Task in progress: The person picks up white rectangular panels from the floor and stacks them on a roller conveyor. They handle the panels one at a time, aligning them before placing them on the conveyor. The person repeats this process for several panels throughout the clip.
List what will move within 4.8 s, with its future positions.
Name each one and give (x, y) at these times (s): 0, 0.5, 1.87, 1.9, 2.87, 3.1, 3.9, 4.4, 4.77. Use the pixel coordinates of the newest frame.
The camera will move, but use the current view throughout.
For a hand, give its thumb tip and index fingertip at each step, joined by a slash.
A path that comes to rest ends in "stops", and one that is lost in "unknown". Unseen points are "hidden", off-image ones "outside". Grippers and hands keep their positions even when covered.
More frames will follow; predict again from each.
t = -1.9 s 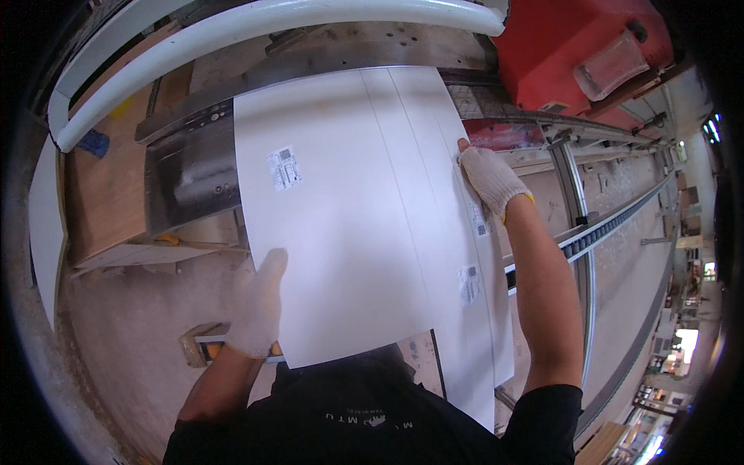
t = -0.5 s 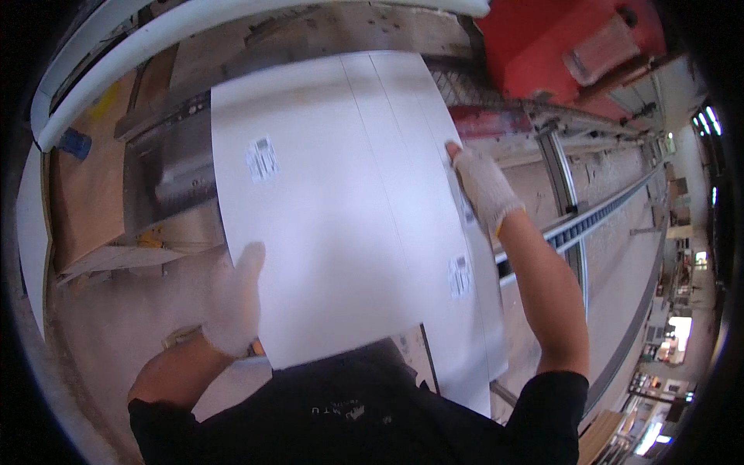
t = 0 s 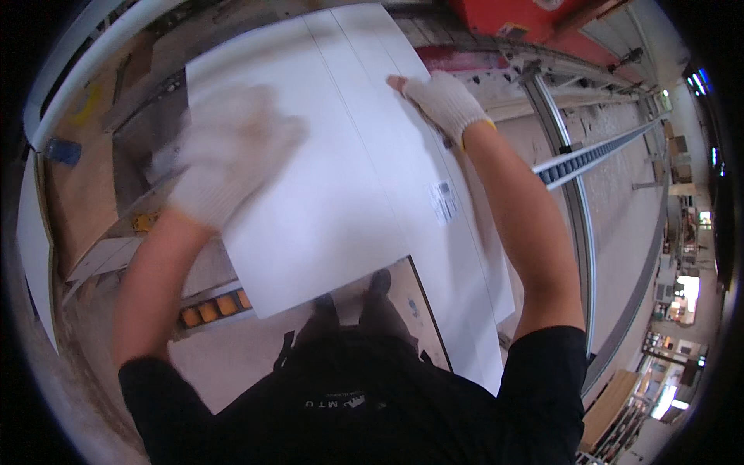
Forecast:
wide white panel: (305, 174) (305, 174) (305, 174) (305, 174) (281, 154) (300, 152) (305, 150) stops
long white strip with label: (421, 192) (414, 185) (409, 186) (409, 186) (402, 190) (423, 182) (427, 180) (429, 181) (431, 175)
shorter white strip with label: (444, 157) (446, 153) (434, 159) (434, 160) (430, 153) (445, 146) (453, 149) (455, 144) (458, 143)
left hand: (293, 135)/(265, 130) (426, 93)/(415, 81) (420, 95)/(419, 75) (420, 91)/(417, 73) (231, 189)/(240, 193) (245, 183)/(257, 186) (252, 172)/(260, 175) (252, 171)/(262, 175) (254, 185)/(264, 186)
right hand: (389, 84)/(423, 99) (421, 81)/(432, 92) (382, 142)/(418, 90) (379, 140)/(415, 89) (369, 123)/(390, 79) (385, 113)/(407, 69) (404, 113)/(421, 71) (433, 105)/(458, 111) (438, 110)/(463, 121)

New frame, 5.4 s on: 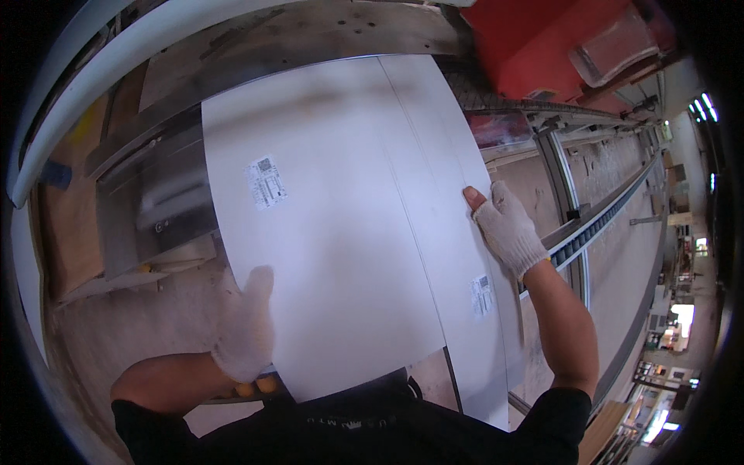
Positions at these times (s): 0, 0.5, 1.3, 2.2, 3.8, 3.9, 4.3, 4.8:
wide white panel: (320, 221) (321, 228) (338, 254) (472, 200) hidden hidden hidden hidden
long white strip with label: (453, 262) (455, 273) (473, 287) hidden hidden hidden hidden hidden
shorter white strip with label: (482, 232) (484, 247) (501, 269) hidden hidden hidden hidden hidden
very long narrow white strip: hidden hidden (425, 311) (425, 311) (425, 311) (425, 311) (415, 323) (416, 337)
short narrow white strip: hidden hidden (418, 390) hidden (430, 306) (427, 306) (420, 311) (421, 318)
left hand: (267, 273)/(276, 269) (258, 265)/(275, 262) (268, 247)/(279, 238) (386, 250)/(369, 249) unknown
right hand: (467, 192)/(488, 209) (464, 189)/(480, 203) (471, 168)/(484, 182) (534, 139)/(547, 146) (425, 336)/(443, 328) (419, 338)/(438, 329) (411, 342)/(422, 336) (410, 347)/(417, 342)

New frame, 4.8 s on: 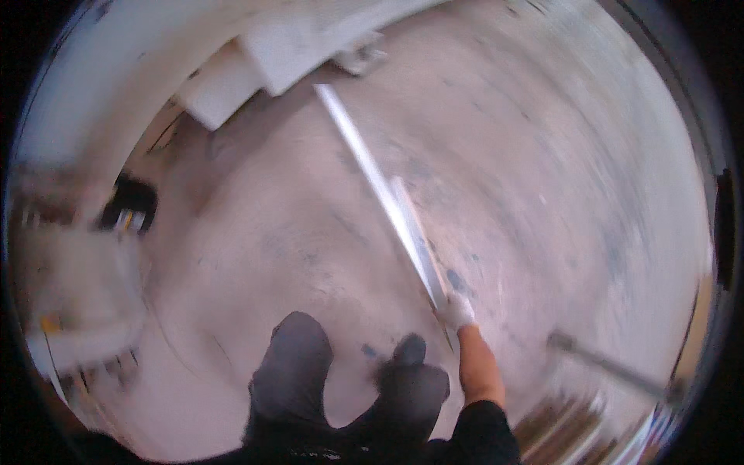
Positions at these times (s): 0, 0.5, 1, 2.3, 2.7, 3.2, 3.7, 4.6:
very long narrow white strip: (435, 291) (410, 374) outside hidden outside hidden hidden hidden
short narrow white strip: (429, 256) (420, 307) outside hidden hidden hidden hidden outside
left hand: (91, 227)/(81, 188) (210, 45)/(202, 28) (234, 268)/(273, 252) unknown
right hand: (434, 311)/(445, 300) (391, 344)/(403, 337) outside unknown

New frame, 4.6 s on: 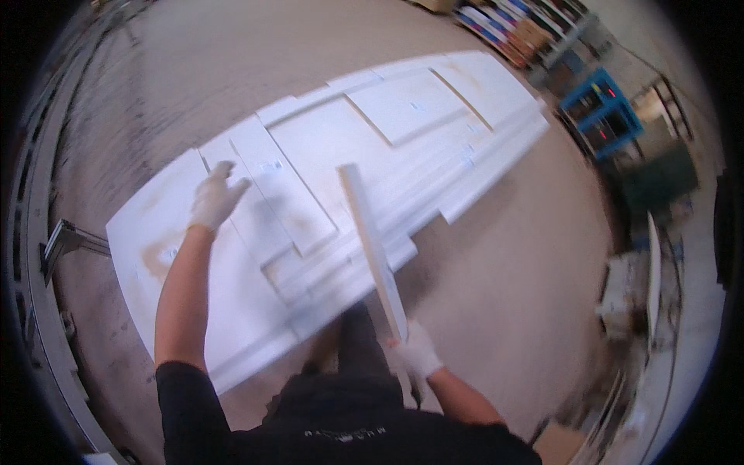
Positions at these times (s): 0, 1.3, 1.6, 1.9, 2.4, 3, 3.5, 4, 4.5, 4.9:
short narrow white strip: (384, 279) (350, 113) (314, 130) (285, 187) (302, 163) (343, 166) (290, 179) (280, 156) (149, 220) hidden
medium narrow white strip: (248, 209) (322, 121) (286, 161) (281, 215) (303, 199) (341, 196) (292, 197) (286, 181) (184, 253) hidden
large white panel with brown stain: (203, 267) (203, 267) (203, 267) (203, 267) (209, 259) (203, 269) (205, 270) (181, 242) (99, 352) hidden
left hand: (245, 183)/(230, 167) (296, 237)/(269, 225) (292, 305)/(259, 276) (308, 358)/(290, 326) (199, 342)/(196, 356) (196, 371)/(202, 361) (199, 377)/(201, 358) (197, 334)/(188, 312) outside/(176, 460) unknown
right hand: (384, 342)/(394, 330) (330, 130)/(348, 127) (286, 165)/(309, 144) (278, 206)/(270, 183) (300, 224)/(303, 183) (344, 218)/(346, 195) (306, 232)/(304, 216) (293, 193)/(286, 186) (208, 287)/(182, 270) unknown

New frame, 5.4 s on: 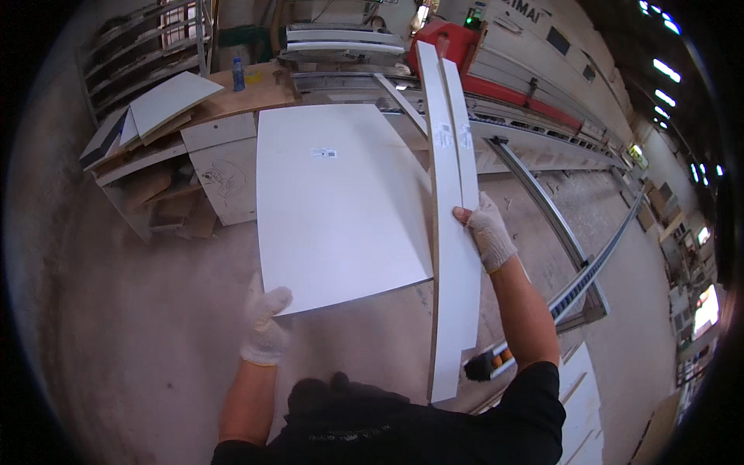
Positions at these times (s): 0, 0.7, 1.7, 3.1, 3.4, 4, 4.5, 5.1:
very long narrow white strip: (407, 108) (407, 108) (407, 108) (407, 108) (407, 108) (399, 83) (398, 88) (401, 96)
short narrow white strip: (468, 192) (404, 123) (402, 123) (413, 109) (421, 115) (416, 116) (410, 113) (410, 114)
medium narrow white strip: (448, 215) (390, 137) (394, 140) stops
large white panel with brown stain: (337, 198) (323, 125) (330, 133) (330, 143) (327, 148) (326, 147) (329, 146) (327, 153)
left hand: (282, 292)/(282, 260) (284, 161)/(287, 154) (278, 157)/(280, 154) (284, 161)/(280, 163) (277, 168)/(273, 173) (279, 161)/(274, 162) (293, 155)/(284, 162) (280, 158)/(274, 166)
right hand: (450, 208)/(456, 194) (390, 137)/(398, 129) (394, 127)/(402, 130) (411, 114)/(419, 115) (414, 115)/(423, 117) (400, 115)/(414, 104) (392, 113)/(405, 103) (387, 111)/(404, 104)

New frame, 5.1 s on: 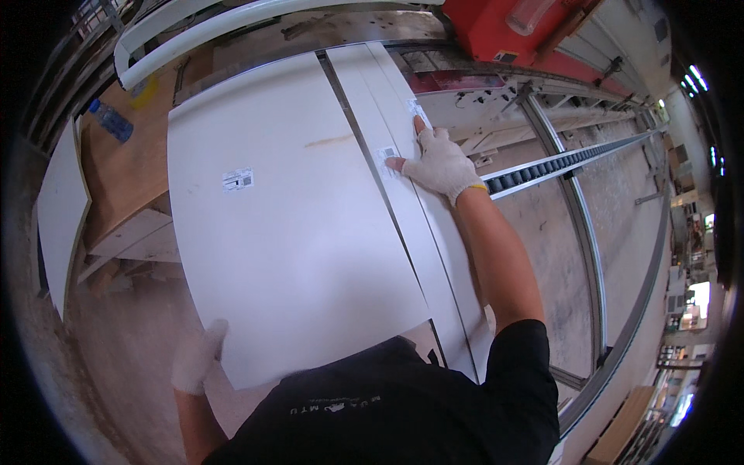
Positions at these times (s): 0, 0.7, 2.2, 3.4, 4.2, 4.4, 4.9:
very long narrow white strip: (436, 221) (436, 227) (494, 296) (460, 228) (460, 204) (445, 187) (447, 190)
short narrow white strip: (442, 163) (449, 158) (443, 207) (440, 192) (438, 178) (443, 178) (446, 183)
medium narrow white strip: (410, 221) (428, 221) (425, 278) (395, 221) (396, 215) (400, 213) (408, 221)
left hand: (218, 324)/(217, 315) (214, 293)/(215, 286) (400, 102)/(397, 81) (407, 115)/(404, 92) (409, 113)/(406, 94) (411, 114)/(410, 95) (404, 105)/(407, 92)
right hand: (393, 163)/(426, 121) (410, 144)/(429, 110) (473, 394)/(507, 363) (468, 373)/(470, 356) (510, 286)/(510, 273) (475, 244)/(475, 235) (389, 165)/(417, 129)

